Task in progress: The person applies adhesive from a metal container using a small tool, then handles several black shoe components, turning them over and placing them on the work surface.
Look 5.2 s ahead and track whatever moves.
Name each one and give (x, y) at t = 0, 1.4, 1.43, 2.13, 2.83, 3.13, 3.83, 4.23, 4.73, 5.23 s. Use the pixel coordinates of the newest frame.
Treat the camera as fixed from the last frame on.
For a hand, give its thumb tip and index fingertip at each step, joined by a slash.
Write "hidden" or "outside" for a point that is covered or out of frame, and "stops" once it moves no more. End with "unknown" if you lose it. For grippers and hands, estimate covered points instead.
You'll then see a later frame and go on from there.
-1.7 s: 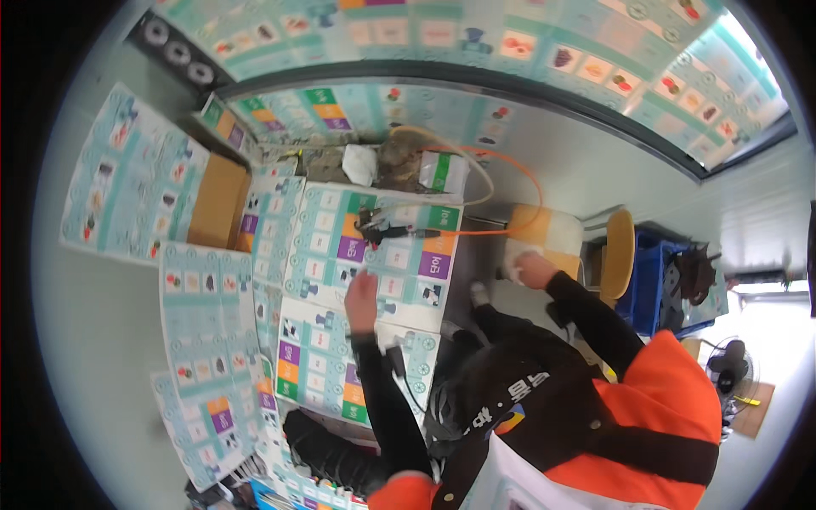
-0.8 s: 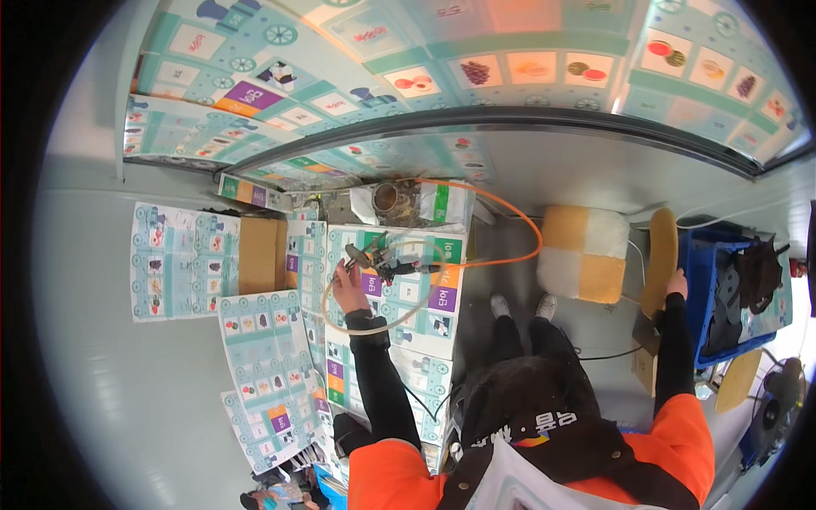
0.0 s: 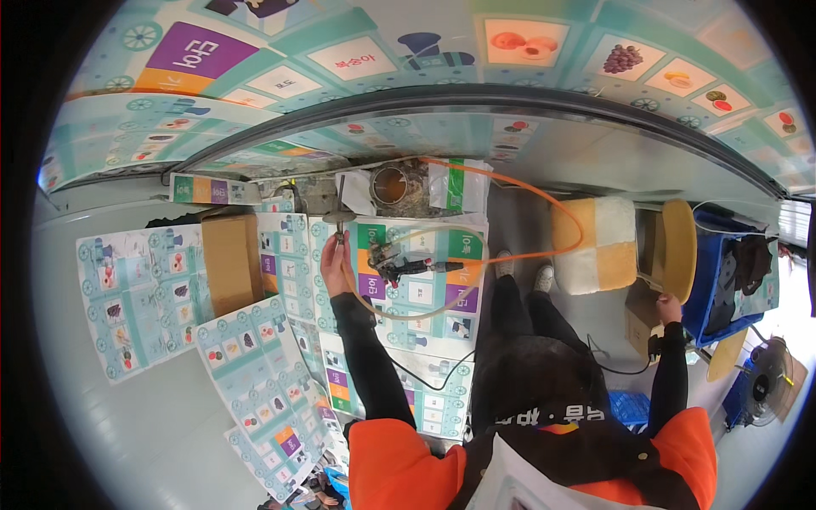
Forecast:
yellow-topped square metal can: hidden hidden hidden hidden (516, 270) (532, 253) (597, 248) (610, 246) (626, 256) (640, 266)
left hand: (339, 247)/(336, 237) (492, 237)/(487, 236) (491, 233)/(485, 233) (529, 231)/(524, 232) (526, 269)/(522, 276) (540, 255)/(535, 265) (605, 239)/(603, 246) (615, 238)/(607, 241) (638, 253)/(637, 240) (654, 289)/(651, 280)
right hand: (660, 297)/(661, 295) (609, 389)/(607, 391) (601, 388)/(598, 391) (608, 372)/(604, 373) (640, 332)/(636, 333) (644, 333)/(640, 333) (656, 352)/(653, 351) (647, 367)/(643, 366) (631, 382)/(627, 382) (626, 388)/(621, 389)

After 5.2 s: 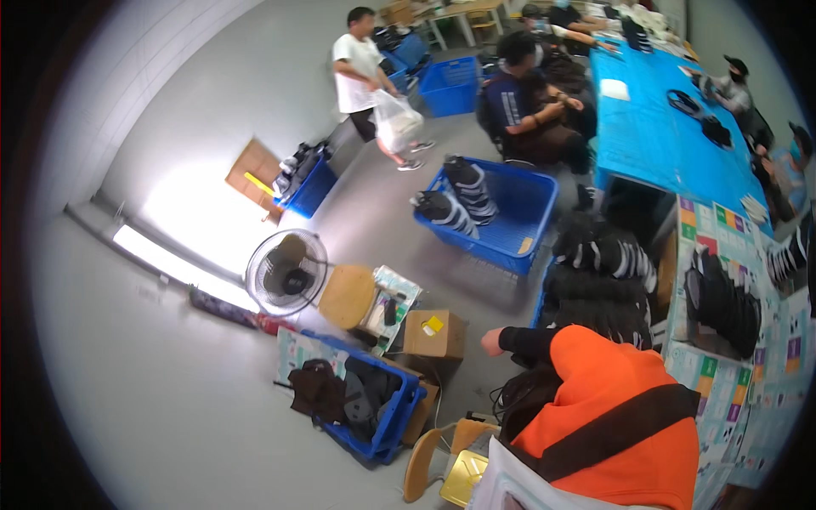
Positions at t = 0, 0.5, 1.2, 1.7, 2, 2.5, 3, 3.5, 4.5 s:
yellow-topped square metal can: (465, 478) (460, 473) (464, 473) (481, 488) (481, 488) (481, 488) (480, 490) (469, 471) outside
small white can cap: hidden hidden hidden outside (632, 479) (667, 447) hidden hidden hidden
left hand: (454, 453)/(452, 454) (450, 451)/(450, 450) (446, 461)/(450, 457) outside (628, 479)/(638, 470) (662, 448)/(676, 436) (483, 470)/(485, 479) (456, 494)/(469, 489) outside
right hand: (491, 352)/(497, 350) (499, 344)/(502, 343) (505, 343)/(509, 342) (477, 359)/(479, 355) (449, 396)/(450, 393) (450, 422)/(450, 418) (460, 435)/(459, 428) (450, 421)/(455, 421) outside

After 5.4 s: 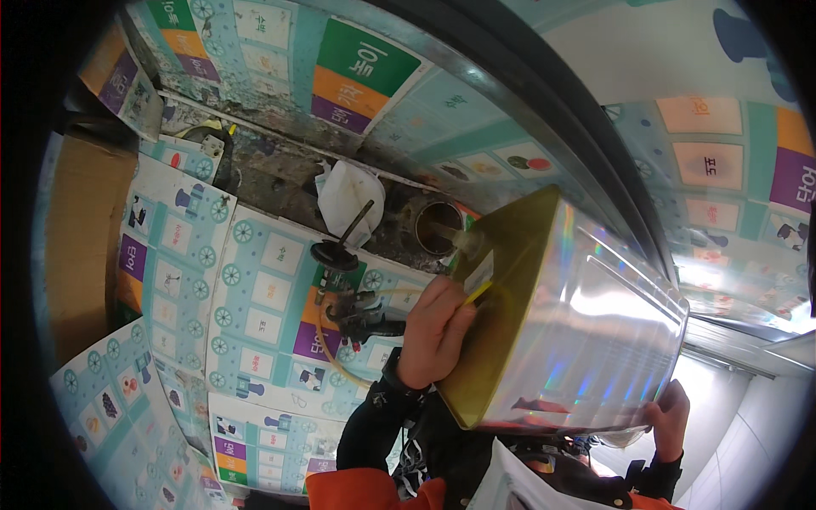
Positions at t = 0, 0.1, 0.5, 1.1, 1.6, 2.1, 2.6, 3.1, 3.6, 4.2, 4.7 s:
yellow-topped square metal can: (561, 312) (561, 311) (557, 313) (562, 311) (561, 302) (563, 295) (566, 294) (569, 302) (558, 313) (566, 324) (624, 374)
left hand: (466, 306)/(467, 309) (463, 306)/(463, 305) (463, 304)/(462, 301) (457, 304)/(459, 298) (448, 301)/(450, 298) (446, 300)/(448, 297) (442, 301)/(445, 300) (449, 306)/(448, 301) (466, 310)/(460, 307) (544, 353)/(536, 350) (676, 415)/(675, 414)
right hand: (648, 404)/(659, 400) (650, 406)/(661, 400) (661, 412)/(673, 403) (678, 415)/(694, 401) (703, 417)/(717, 390) (721, 424)/(742, 384) (736, 429)/(747, 398) (720, 429)/(729, 403) (654, 409)/(657, 399) (627, 377)/(622, 373) (621, 372)/(609, 375)

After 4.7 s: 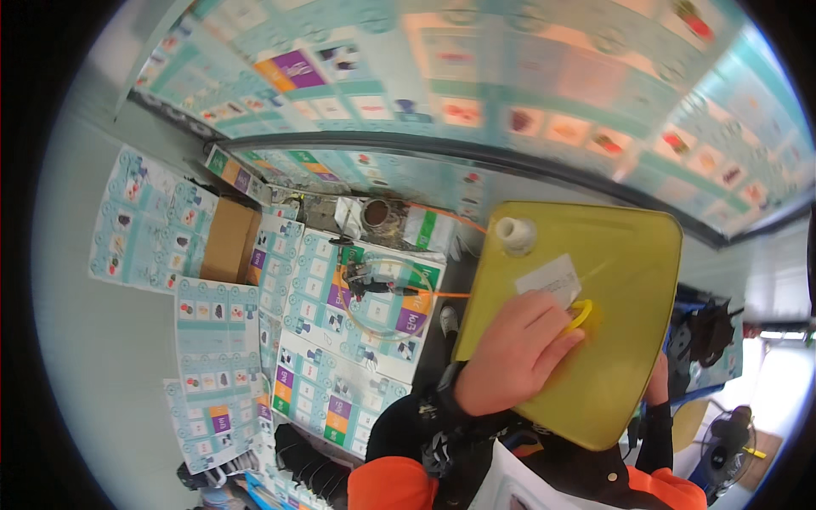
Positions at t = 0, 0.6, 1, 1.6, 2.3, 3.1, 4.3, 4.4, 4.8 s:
small white can cap: hidden hidden hidden (370, 360) (505, 312) hidden hidden hidden hidden
left hand: (575, 336)/(562, 330) (585, 335)/(576, 338) (576, 334)/(573, 326) (366, 359)/(353, 366) (512, 313)/(500, 317) (545, 296)/(541, 282) (629, 402)/(635, 387) stops
right hand: (648, 346)/(635, 354) (595, 386)/(594, 386) (601, 390)/(598, 391) (607, 388)/(605, 390) (595, 400)/(591, 404) (585, 435)/(581, 436) (552, 471)/(545, 471) (550, 472)/(544, 471) (546, 476)/(538, 475)

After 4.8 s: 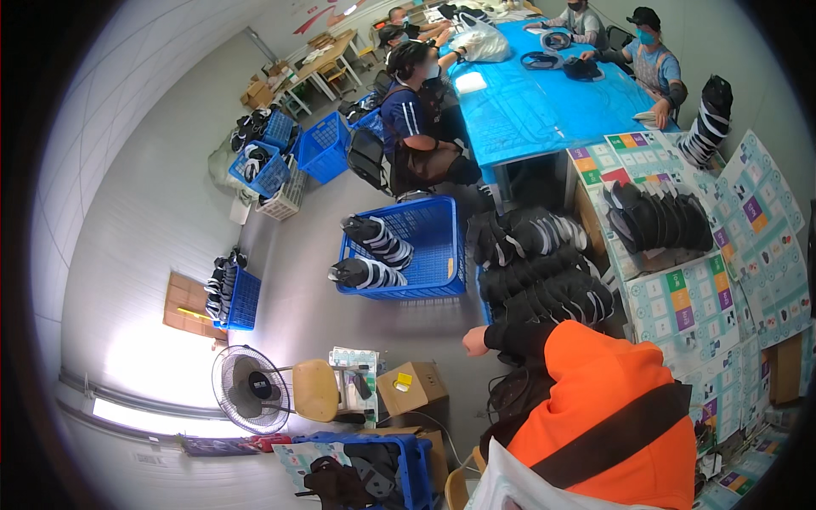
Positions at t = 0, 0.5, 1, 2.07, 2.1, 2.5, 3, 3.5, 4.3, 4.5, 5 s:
yellow-topped square metal can: hidden hidden (513, 492) (590, 443) (592, 438) (624, 398) (617, 433) hidden hidden hidden hidden
black pot lid with dip tube and hose: (711, 463) (711, 463) (711, 463) (711, 463) (711, 463) (711, 463) (711, 463) (711, 463) (729, 449) (715, 476) (693, 483)
left hand: (430, 452)/(424, 460) (437, 453)/(430, 462) (497, 481)/(500, 492) (586, 446)/(592, 433) (589, 441)/(594, 427) (628, 406)/(636, 391) (620, 430)/(621, 422) (616, 445)/(607, 444) (732, 433)/(734, 432) (719, 467)/(723, 463) (694, 486)/(702, 481)
right hand: (471, 354)/(478, 350) (467, 355)/(471, 351) (445, 381)/(451, 375) (518, 452)/(520, 449) (516, 452)/(517, 448) (459, 435)/(458, 431) (456, 432)/(455, 430) (485, 477)/(484, 475) (525, 490)/(522, 485) (532, 497)/(528, 492) (513, 480)/(510, 475)

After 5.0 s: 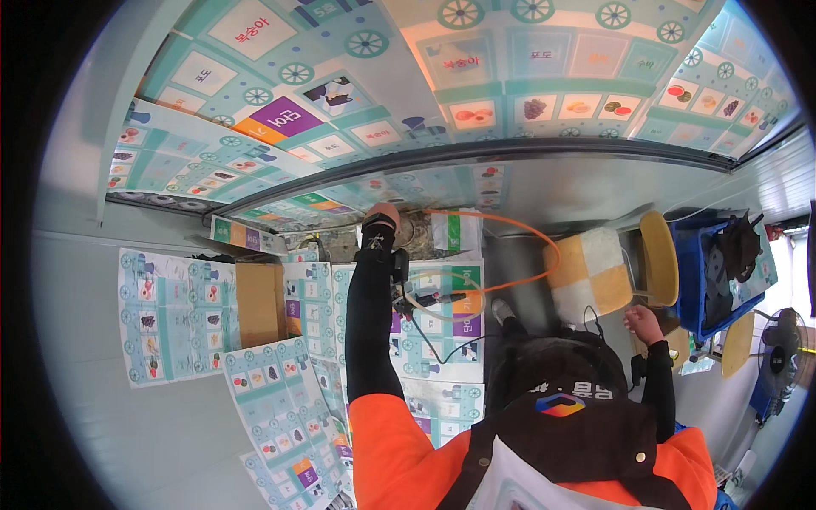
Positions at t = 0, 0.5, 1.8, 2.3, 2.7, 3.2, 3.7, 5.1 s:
left hand: (396, 221)/(384, 223) (405, 236)/(404, 219) (502, 439)/(494, 441) (563, 462)/(562, 458) (557, 465)/(555, 462) (585, 447)/(587, 443) (591, 449)/(591, 444) (507, 502)/(508, 502)
right hand: (627, 313)/(627, 316) (626, 311)/(627, 315) (525, 286)/(527, 284) (501, 401)/(501, 396) (490, 445)/(488, 441) (482, 480)/(482, 477) (455, 498)/(454, 497) (454, 497)/(452, 500)

